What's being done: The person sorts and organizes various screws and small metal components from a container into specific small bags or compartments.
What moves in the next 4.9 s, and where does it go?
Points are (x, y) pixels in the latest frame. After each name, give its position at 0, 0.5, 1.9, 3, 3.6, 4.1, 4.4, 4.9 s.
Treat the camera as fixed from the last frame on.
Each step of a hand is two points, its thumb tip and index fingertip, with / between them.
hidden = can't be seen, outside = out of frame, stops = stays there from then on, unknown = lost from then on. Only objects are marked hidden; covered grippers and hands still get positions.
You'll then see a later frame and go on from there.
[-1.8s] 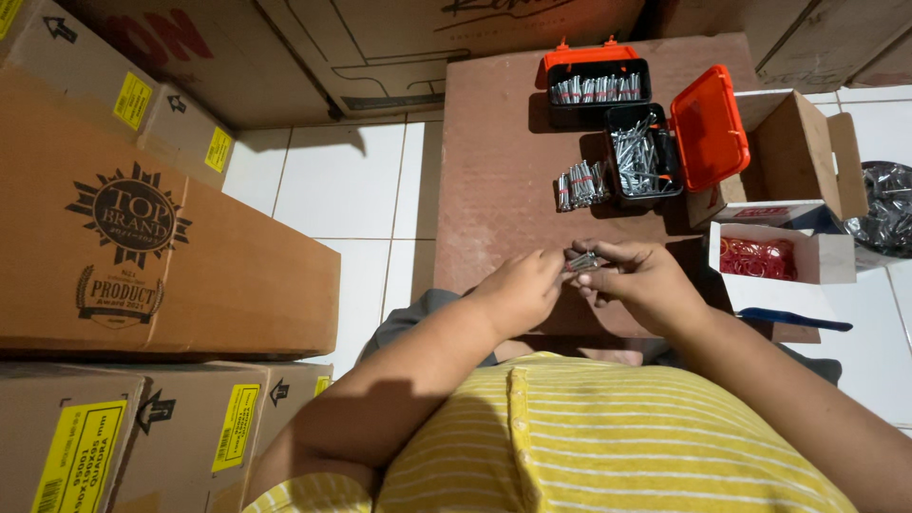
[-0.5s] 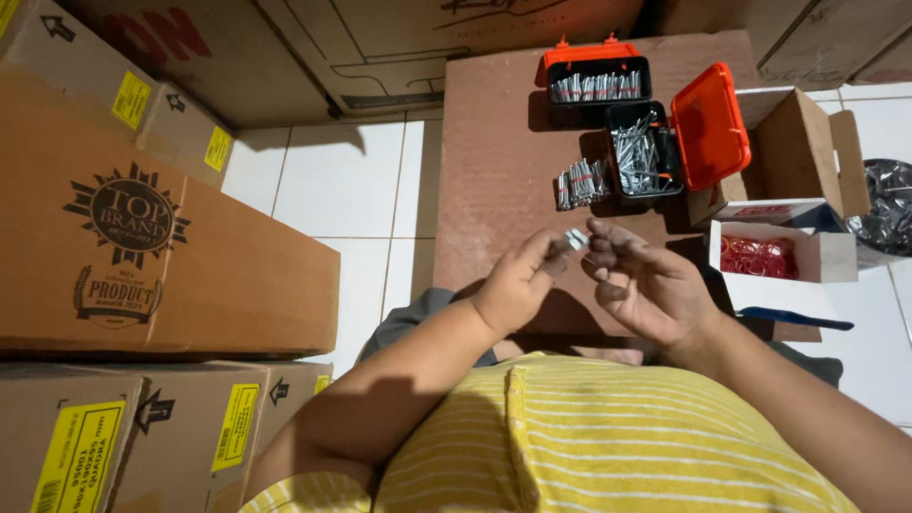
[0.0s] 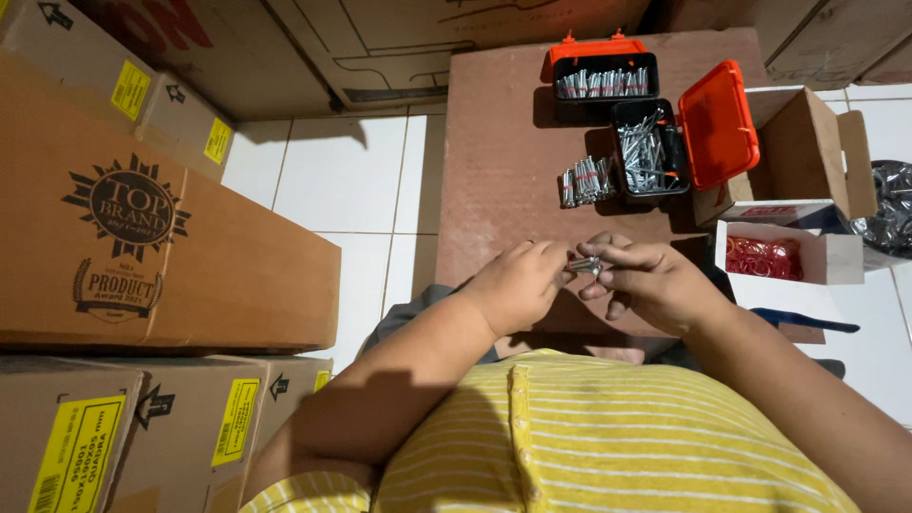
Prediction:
banded bundle of silver nails: (583, 265) (580, 272) (572, 276) hidden (553, 186) (560, 193) stops
left hand: (563, 274)/(562, 267) (553, 284)/(556, 276) (563, 281)/(555, 282) (509, 256)/(510, 248) (505, 259)/(507, 256) (505, 264)/(508, 261) (510, 262)/(508, 259) (513, 257)/(510, 260)
right hand: (602, 278)/(598, 246) (591, 285)/(592, 257) (564, 288)/(564, 274) (552, 192)/(553, 188) (547, 192)/(557, 183) (631, 138)/(635, 137) (636, 139)/(637, 141) (638, 144)/(635, 148)

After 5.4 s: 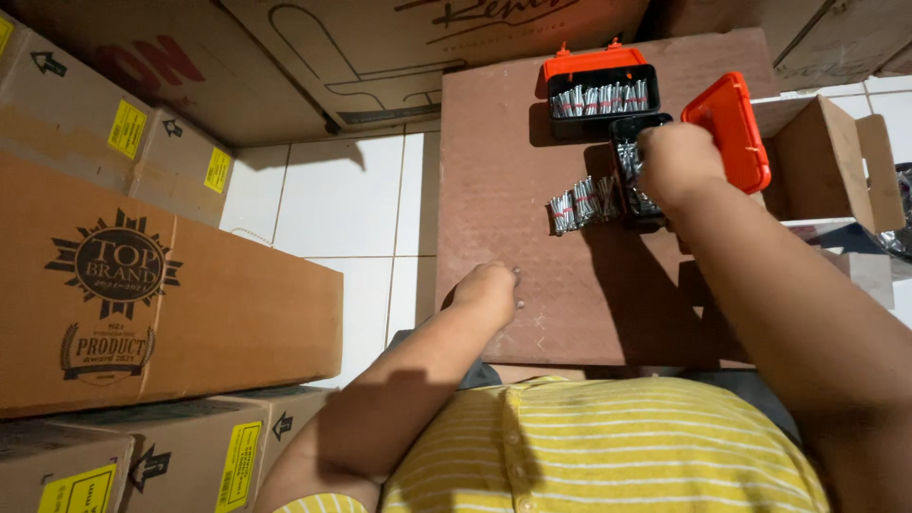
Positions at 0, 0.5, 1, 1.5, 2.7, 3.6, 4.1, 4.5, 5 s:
bunch of silver nails: hidden (585, 268) (577, 286) (577, 287) (580, 301) stops
left hand: (511, 291)/(511, 288) (535, 303)/(527, 294) (563, 293)/(560, 277) (581, 297)/(583, 278) (551, 305)/(554, 280) stops
right hand: (648, 167)/(643, 154) (589, 276)/(590, 273) (597, 281)/(594, 266) (586, 293)/(587, 279) (641, 177)/(628, 170) (650, 162)/(626, 151) (648, 164)/(646, 131) (658, 188)/(662, 166) (605, 288)/(598, 274)

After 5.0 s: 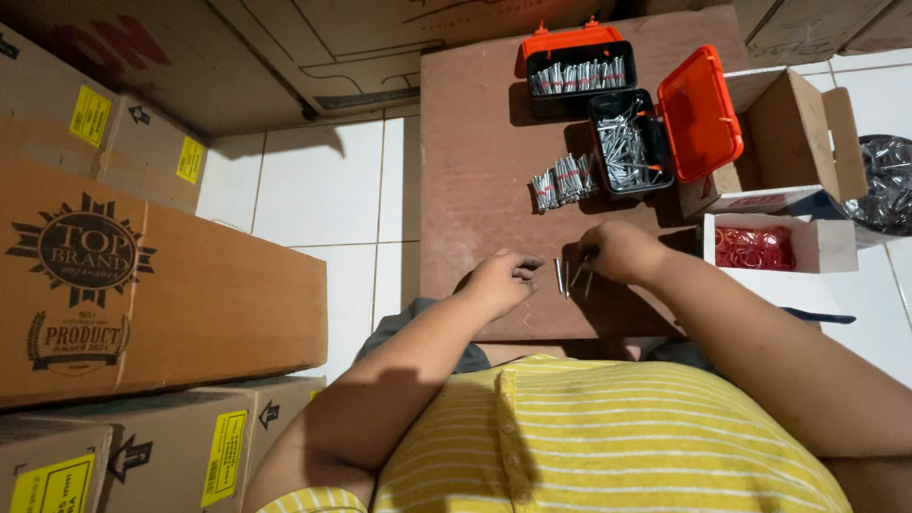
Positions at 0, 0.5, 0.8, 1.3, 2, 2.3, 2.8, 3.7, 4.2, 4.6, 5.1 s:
left hand: (536, 286)/(537, 261) (538, 288)/(540, 263) (540, 291)/(543, 264) (557, 290)/(562, 258) (544, 282)/(550, 256) (543, 280)/(549, 255) (541, 282)/(549, 256) (553, 284)/(555, 259) (555, 287)/(559, 265) (563, 294)/(565, 267) (551, 282)/(554, 261)
right hand: (586, 264)/(580, 250) (603, 248)/(601, 234) (593, 267)/(594, 252) (571, 270)/(571, 252) (627, 150)/(632, 147) (626, 147)/(632, 147) (645, 153)/(646, 155) (595, 261)/(590, 253) (584, 270)/(582, 258) (578, 274)/(578, 258) (629, 154)/(617, 142)

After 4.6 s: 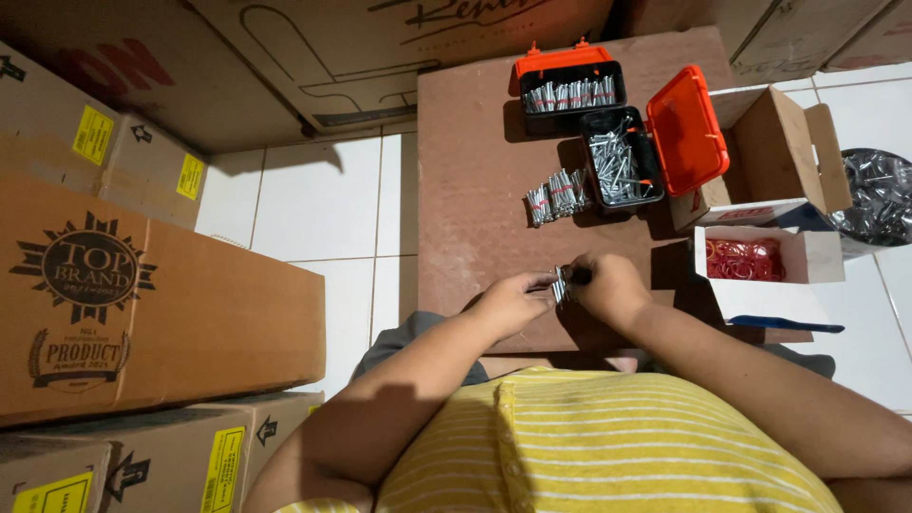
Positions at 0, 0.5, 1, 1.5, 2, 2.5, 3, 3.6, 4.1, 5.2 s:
left hand: (558, 306)/(560, 280) (546, 294)/(548, 274) (532, 291)/(538, 271) (534, 293)/(537, 273) (535, 291)/(538, 274) (545, 295)/(549, 279) (543, 291)/(548, 276) (543, 293)/(547, 277) (544, 292)/(547, 276) (557, 299)/(554, 279)
right hand: (573, 286)/(572, 270) (619, 169)/(608, 158) (626, 161)/(628, 163) (625, 154)/(629, 145) (553, 283)/(551, 271) (552, 314)/(560, 313) (618, 193)/(618, 179) (631, 161)/(635, 169) (633, 155)/(639, 155) (575, 287)/(580, 281)

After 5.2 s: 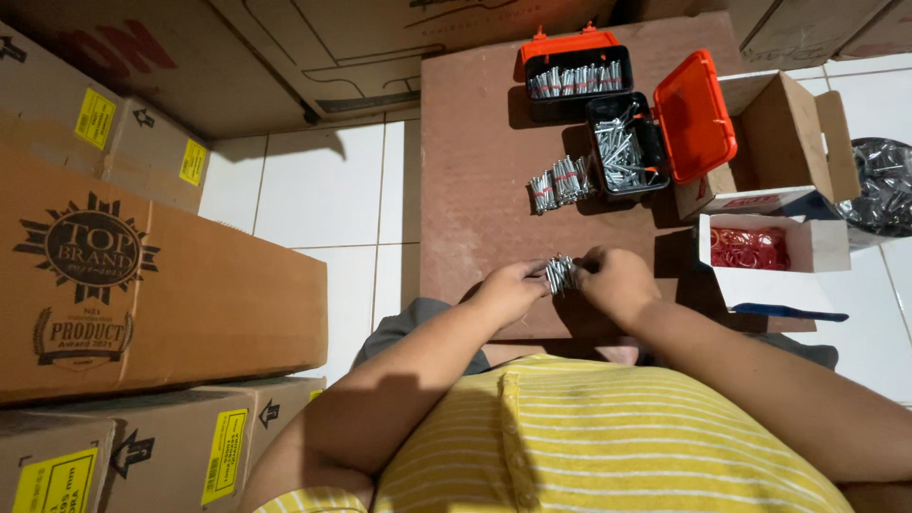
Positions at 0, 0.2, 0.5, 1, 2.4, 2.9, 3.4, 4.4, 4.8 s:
bunch of silver nails: (560, 274) (560, 273) (560, 273) (558, 268) (527, 247) (540, 276) (544, 273) (554, 273) (550, 276)
left hand: (558, 285)/(556, 265) (555, 287)/(551, 267) (553, 278)/(545, 270) (561, 279)/(552, 269) (538, 240)/(542, 239) (547, 259)/(550, 262) (548, 285)/(554, 276) (554, 292)/(540, 284) (551, 292)/(539, 291)
right hand: (577, 273)/(581, 268) (577, 274)/(582, 265) (575, 272)/(581, 265) (560, 278)/(566, 271) (537, 272)/(532, 255) (540, 302)/(538, 240) (535, 300)/(534, 256) (548, 279)/(549, 270) (628, 243)/(626, 229)

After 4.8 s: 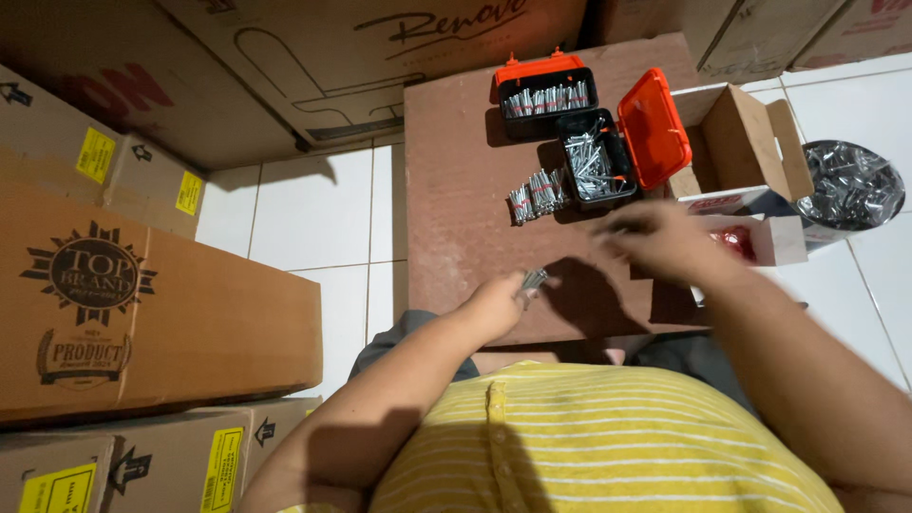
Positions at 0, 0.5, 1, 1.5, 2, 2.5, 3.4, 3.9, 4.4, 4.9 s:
bunch of silver nails: (532, 281) (529, 277) (528, 274) (535, 271) (534, 269) (536, 274) (541, 276) (515, 253) (526, 264) (541, 277)
red rubber band: hidden hidden (685, 233) (560, 268) (551, 266) (544, 270) (543, 277) (538, 268) (545, 268) (537, 281)
left hand: (533, 295)/(522, 296) (531, 287)/(525, 285) (532, 284)/(534, 290) (544, 280)/(547, 289) (541, 277)/(545, 285) (544, 287)/(543, 292) (532, 294)/(535, 292) (521, 262)/(527, 266) (521, 270)/(527, 252) (525, 284)/(529, 273)
right hand: (597, 243)/(595, 232) (733, 249)/(735, 249) (691, 231)/(687, 223) (562, 272)/(557, 264) (574, 265)/(554, 259) (546, 269)/(543, 257) (546, 286)/(532, 266) (552, 274)/(558, 289) (585, 251)/(555, 229) (533, 286)/(536, 270)

